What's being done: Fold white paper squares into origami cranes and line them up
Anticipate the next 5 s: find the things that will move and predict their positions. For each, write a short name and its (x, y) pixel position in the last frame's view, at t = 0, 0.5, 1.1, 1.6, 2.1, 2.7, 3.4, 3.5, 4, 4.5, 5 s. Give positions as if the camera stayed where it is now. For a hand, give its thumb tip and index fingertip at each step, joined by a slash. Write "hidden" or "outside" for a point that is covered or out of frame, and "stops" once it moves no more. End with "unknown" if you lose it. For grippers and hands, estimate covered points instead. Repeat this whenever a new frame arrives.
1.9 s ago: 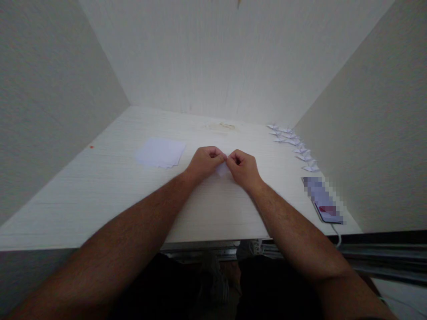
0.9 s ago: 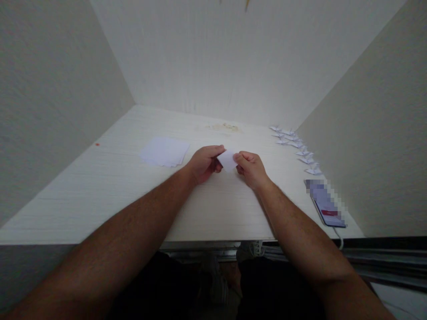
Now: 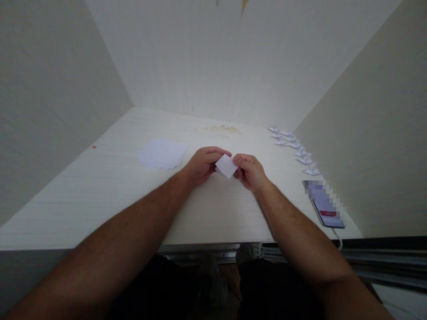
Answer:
left hand: (227, 157)/(230, 156) (220, 154)/(221, 156) (224, 159)/(223, 162) (222, 159)/(220, 162) (224, 160)/(221, 161) (226, 160)/(224, 162) (226, 161)/(225, 165) (227, 161)/(225, 165) (218, 154)/(218, 158) (222, 152)/(221, 157) (225, 153)/(222, 157)
right hand: (232, 157)/(237, 168) (221, 165)/(224, 156) (231, 159)/(233, 165) (230, 163)/(227, 160) (232, 165)/(229, 163) (232, 165)/(229, 162) (230, 165)/(229, 158) (228, 163)/(229, 160) (234, 154)/(237, 157) (224, 161)/(231, 164) (224, 160)/(232, 164)

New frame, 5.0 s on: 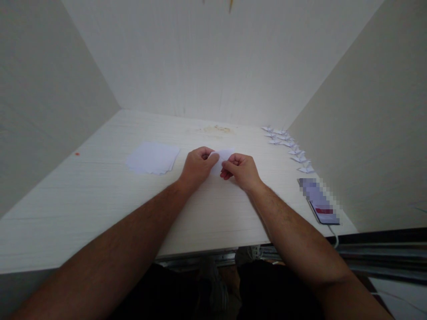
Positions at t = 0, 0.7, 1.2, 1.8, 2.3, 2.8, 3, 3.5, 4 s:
folded white paper square: (220, 162) (220, 166) (222, 169) (221, 171) (222, 179) (221, 180) (221, 181) (224, 162) (228, 159)
left hand: (219, 156)/(216, 160) (223, 161)/(218, 165) (224, 166)/(219, 168) (226, 168)/(221, 169) (226, 173)/(222, 176) (225, 173)/(220, 178) (226, 173)/(221, 178) (220, 158)/(224, 151) (223, 162)/(219, 161)
right hand: (218, 162)/(227, 167) (220, 164)/(228, 166) (227, 157)/(229, 162) (228, 156)/(228, 165) (223, 166)/(226, 169) (223, 169)/(223, 171) (223, 168)/(224, 171) (230, 160)/(234, 154) (223, 162)/(225, 165)

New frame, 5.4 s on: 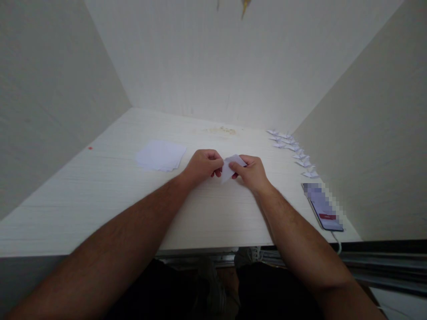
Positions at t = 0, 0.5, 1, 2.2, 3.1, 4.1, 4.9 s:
right hand: (228, 164)/(227, 166) (233, 166)/(233, 165) (233, 166)/(229, 158) (235, 153)/(232, 155) (232, 165)/(229, 160) (232, 163)/(228, 159) (232, 168)/(231, 166)

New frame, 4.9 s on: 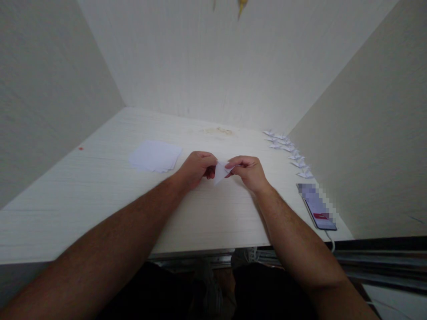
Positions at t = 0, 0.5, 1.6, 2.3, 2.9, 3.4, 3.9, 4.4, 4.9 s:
folded white paper square: (223, 170) (222, 171) (220, 170) (223, 166) (220, 176) (218, 181) (214, 159) (218, 170) (218, 162)
left hand: (219, 164)/(215, 169) (224, 165)/(219, 169) (219, 163)/(215, 166) (224, 163)/(220, 164) (222, 165)/(220, 170) (219, 173)/(218, 177) (206, 153)/(208, 156) (223, 163)/(221, 165) (216, 154)/(217, 153)
right hand: (228, 169)/(227, 167) (230, 169)/(227, 166) (228, 164)/(232, 167) (223, 164)/(228, 167) (223, 168)/(227, 171) (222, 175)/(224, 179) (232, 167)/(233, 171) (223, 165)/(226, 171) (222, 162)/(227, 162)

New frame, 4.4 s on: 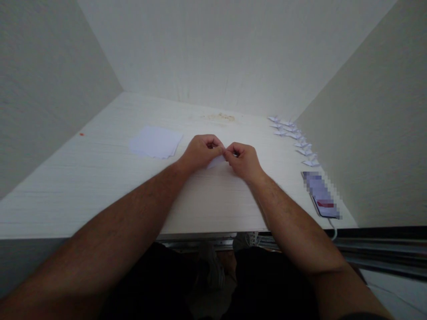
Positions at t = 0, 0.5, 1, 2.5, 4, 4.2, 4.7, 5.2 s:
folded white paper square: (219, 157) (218, 149) (224, 149) (229, 148) (232, 142) (232, 142) (229, 142) (226, 140)
left hand: (224, 150)/(222, 151) (216, 140)/(218, 139) (226, 149)/(226, 143) (230, 157)/(228, 144) (227, 146)/(224, 143) (229, 146)/(225, 144) (227, 144)/(221, 142) (224, 144)/(217, 137)
right hand: (224, 152)/(226, 158) (222, 149)/(227, 149) (222, 147)/(227, 147) (230, 152)/(234, 155) (225, 146)/(224, 143) (225, 146)/(224, 140) (222, 145)/(222, 149) (228, 142)/(228, 146)

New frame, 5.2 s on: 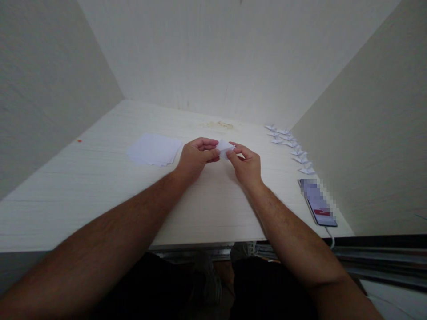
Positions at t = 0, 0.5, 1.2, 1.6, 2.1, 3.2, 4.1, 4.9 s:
folded white paper square: (225, 148) (221, 151) (220, 152) (219, 153) (219, 154) (218, 156) stops

